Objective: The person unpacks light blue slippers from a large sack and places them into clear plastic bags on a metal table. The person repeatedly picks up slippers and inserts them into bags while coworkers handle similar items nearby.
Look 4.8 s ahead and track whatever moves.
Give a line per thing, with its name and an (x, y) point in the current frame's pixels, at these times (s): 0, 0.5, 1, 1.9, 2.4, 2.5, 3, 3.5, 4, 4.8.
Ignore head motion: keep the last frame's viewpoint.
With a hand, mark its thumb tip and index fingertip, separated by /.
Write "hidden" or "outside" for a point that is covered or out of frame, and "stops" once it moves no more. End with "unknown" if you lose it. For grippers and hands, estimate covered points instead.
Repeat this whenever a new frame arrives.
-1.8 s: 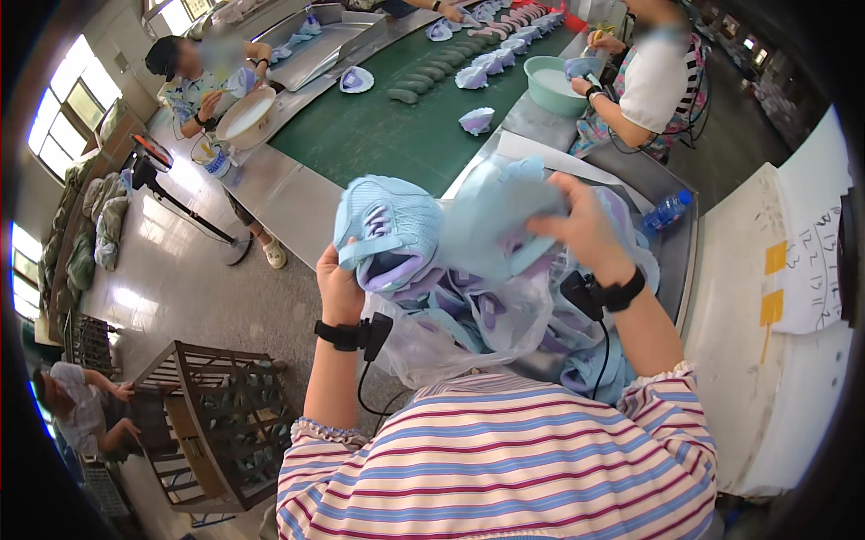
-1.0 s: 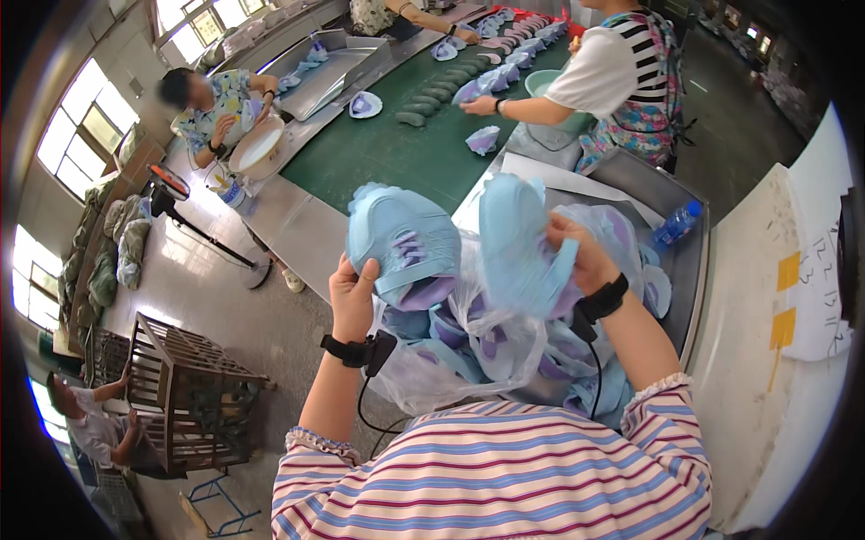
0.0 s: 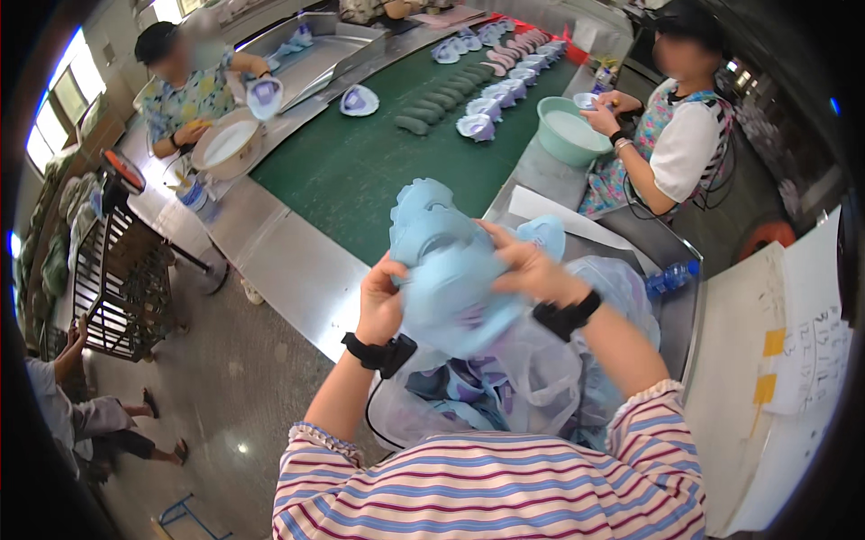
clear plastic bag of slipper uppers: (480, 385) (480, 385) (480, 385) (480, 385) (466, 358) (465, 355) (459, 362) (458, 363) (466, 379) (491, 405)
light blue slipper upper: (432, 227) (431, 263) (455, 325) (276, 150) (300, 189) (300, 189) (300, 189) hidden hidden hidden
light blue slipper upper: (459, 294) (447, 323) (466, 356) (272, 162) (297, 203) (297, 203) (297, 203) hidden hidden hidden
light blue slipper upper: hidden hidden hidden hidden hidden hidden hidden hidden (420, 348) (428, 325)
light blue slipper upper: hidden hidden hidden hidden hidden hidden hidden (439, 342) (482, 405) (509, 360)
left hand: (418, 290)/(407, 279) (379, 252)/(413, 244) (443, 333)/(440, 294) (266, 166)/(248, 172) (431, 368)/(444, 361) (450, 416)/(465, 395) (395, 374)/(389, 323) (418, 392)/(435, 382) (407, 346)/(400, 326) (432, 325)/(427, 311)
right hand: (494, 293)/(480, 274) (488, 339)/(496, 329) (487, 322)/(491, 301) (506, 397)/(500, 386) (497, 375)/(491, 349) (513, 346)/(509, 315) (517, 333)/(511, 315) (453, 372)/(438, 323) (505, 394)/(474, 371) (527, 350)/(529, 332)

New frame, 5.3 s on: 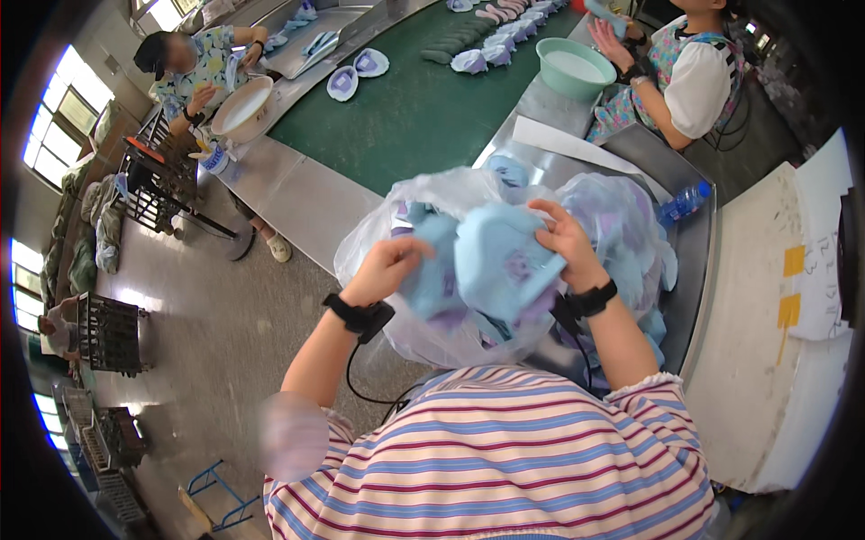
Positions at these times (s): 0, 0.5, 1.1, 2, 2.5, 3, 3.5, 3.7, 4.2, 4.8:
clear plastic bag of slipper uppers: (439, 270) (439, 270) (462, 265) (455, 264) stops
light blue slipper upper: (432, 270) (472, 128) (538, 131) stops
light blue slipper upper: (507, 259) (506, 295) (507, 261) (503, 316) (526, 326) (538, 298) (585, 257) (582, 189) (561, 160) (515, 137)
light blue slipper upper: hidden hidden hidden (410, 262) (401, 272) (422, 260) (418, 250) (360, 227) (348, 140) (411, 149)
left hand: (411, 260)/(426, 247) (453, 134)/(452, 108) (445, 242)/(447, 239) (434, 228)/(427, 240) (420, 243)/(413, 265) (436, 263)/(461, 239) (421, 300)/(408, 263) (356, 268)/(333, 229) (333, 150)/(337, 129) (406, 139)/(411, 127)
right hand: (535, 233)/(529, 203) (530, 273)/(522, 253) (532, 242)/(524, 232) (526, 277)/(504, 266) (544, 279)/(513, 268) (535, 261)/(514, 255) (590, 244)/(570, 236) (618, 193)/(597, 179) (579, 151)/(570, 149) (558, 130)/(546, 133)

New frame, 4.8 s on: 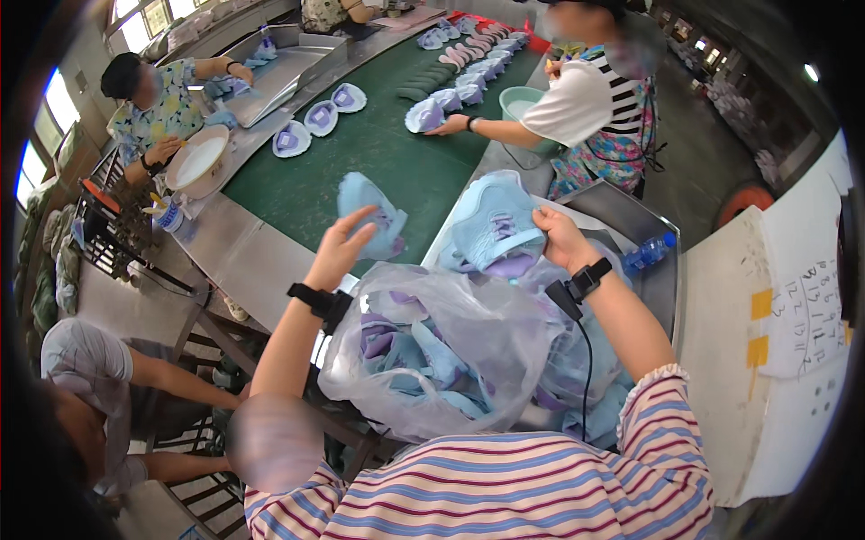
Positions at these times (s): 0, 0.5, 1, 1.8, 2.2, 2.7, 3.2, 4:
clear plastic bag of slipper uppers: (439, 351) (439, 351) (407, 331) (398, 327) (398, 327) (398, 327) (404, 323) (422, 346)
light blue slipper upper: (492, 227) (281, 223) (308, 206) (352, 191) (399, 243) (394, 215) (338, 189) (275, 175)
light blue slipper upper: (372, 216) (422, 166) stops
left hand: (375, 228)/(379, 212) (279, 230)/(275, 226) (330, 208)/(324, 210) (340, 185)/(335, 169) (398, 223)/(409, 220) (382, 196)/(385, 191) (331, 168)/(333, 170) (406, 417)/(411, 405)
right hand: (531, 209)/(518, 211) (473, 378)/(458, 353) (467, 400)/(456, 380) (463, 400)/(456, 381) (458, 405)/(450, 383) (458, 404)/(447, 384) (469, 399)/(452, 383) (451, 432)/(445, 422)

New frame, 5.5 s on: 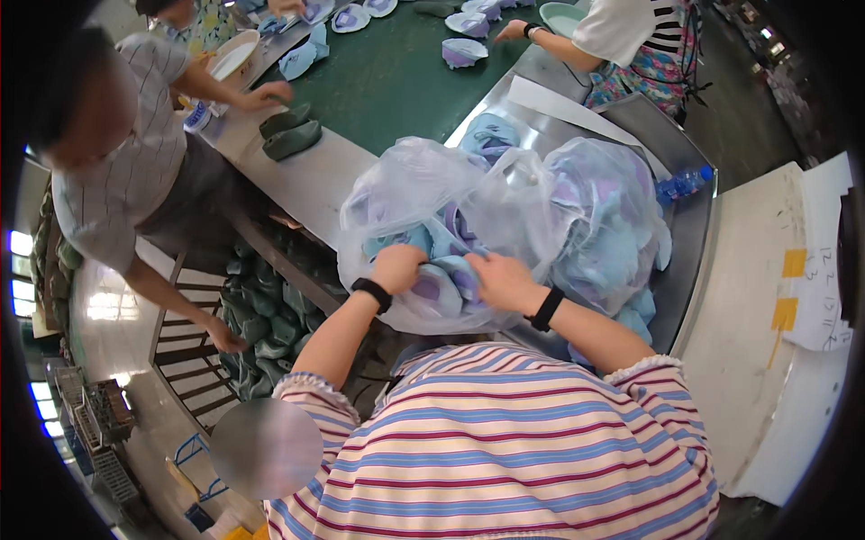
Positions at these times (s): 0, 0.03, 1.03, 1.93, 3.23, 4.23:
clear plastic bag of slipper uppers: (443, 232) (443, 232) (443, 232) (443, 232) (425, 229) (441, 242)
light blue slipper upper: (430, 286) (430, 284) (462, 229) (495, 152) (429, 246) (401, 219)
light blue slipper upper: (464, 277) (466, 272) (494, 249) (580, 182) (544, 124) (544, 124)
light blue slipper upper: hidden hidden hidden hidden (488, 236) (512, 228)
left hand: (413, 274)/(420, 259) (412, 272)/(420, 260) (429, 213)/(447, 203) (463, 171)/(470, 144) (412, 264)/(426, 257) (369, 187)/(364, 188)
right hand: (484, 281)/(479, 257) (489, 277)/(484, 254) (460, 301)/(460, 263) (566, 195)/(548, 183) (482, 232)/(484, 216) (536, 204)/(522, 202)

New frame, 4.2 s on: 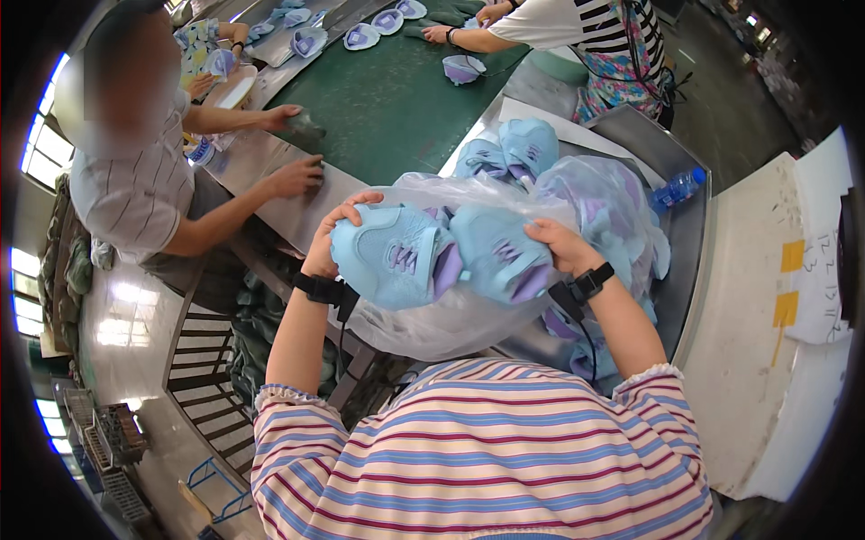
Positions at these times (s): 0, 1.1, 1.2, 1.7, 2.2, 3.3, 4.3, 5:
clear plastic bag of slipper uppers: (439, 283) (439, 283) (439, 283) (439, 283) (439, 283) (439, 283) (411, 249) (451, 234)
light blue slipper upper: (392, 254) (468, 199) (471, 199) (366, 155) (430, 215) (345, 126) (283, 77) (283, 77)
light blue slipper upper: (503, 252) (460, 277) (458, 278) (531, 177) (563, 164) (512, 140) (513, 152) (513, 152)
left hand: (361, 225)/(356, 227) (433, 242)/(428, 217) (430, 245)/(429, 219) (342, 173)/(321, 146) (438, 243)/(439, 226) (344, 139)/(345, 139) (402, 138)/(404, 133) (359, 223)/(352, 196)
right hand: (524, 227)/(511, 227) (492, 268)/(493, 259) (492, 275)/(491, 267) (573, 177)/(552, 171) (573, 183)/(568, 169) (527, 152)/(536, 130) (406, 319)/(391, 296) (513, 178)/(496, 164)

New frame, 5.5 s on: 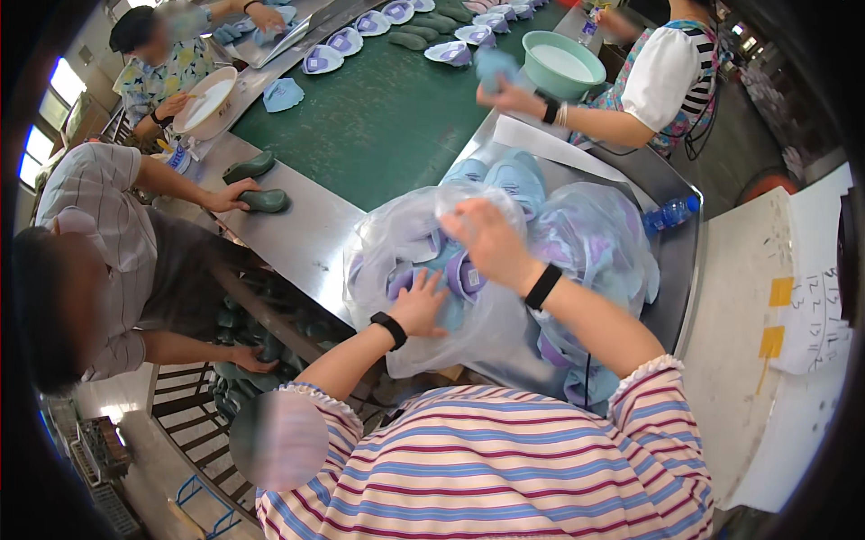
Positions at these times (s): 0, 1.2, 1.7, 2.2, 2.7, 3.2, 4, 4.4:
light blue slipper upper: (430, 294) (417, 261) (352, 238) (333, 112) (314, 107) (293, 101) stops
light blue slipper upper: hidden (489, 270) (375, 240) (344, 118) hidden hidden hidden hidden
light blue slipper upper: hidden hidden hidden hidden hidden (376, 268) (353, 285) (412, 307)
light blue slipper upper: hidden hidden hidden hidden hidden (432, 242) (457, 274) (448, 305)
left hand: (441, 329)/(444, 290) (398, 278)/(418, 265) (337, 249)/(342, 220) (329, 107)/(330, 111) (394, 149)/(404, 149) (372, 274)/(370, 258) (350, 273)/(375, 261) (419, 283)/(434, 275)
right hand: (468, 238)/(447, 222) (522, 265)/(507, 242) (449, 269)/(447, 249) (458, 324)/(455, 308) (438, 319)/(431, 300) (449, 226)/(440, 216) (485, 250)/(464, 245) (472, 293)/(453, 286)

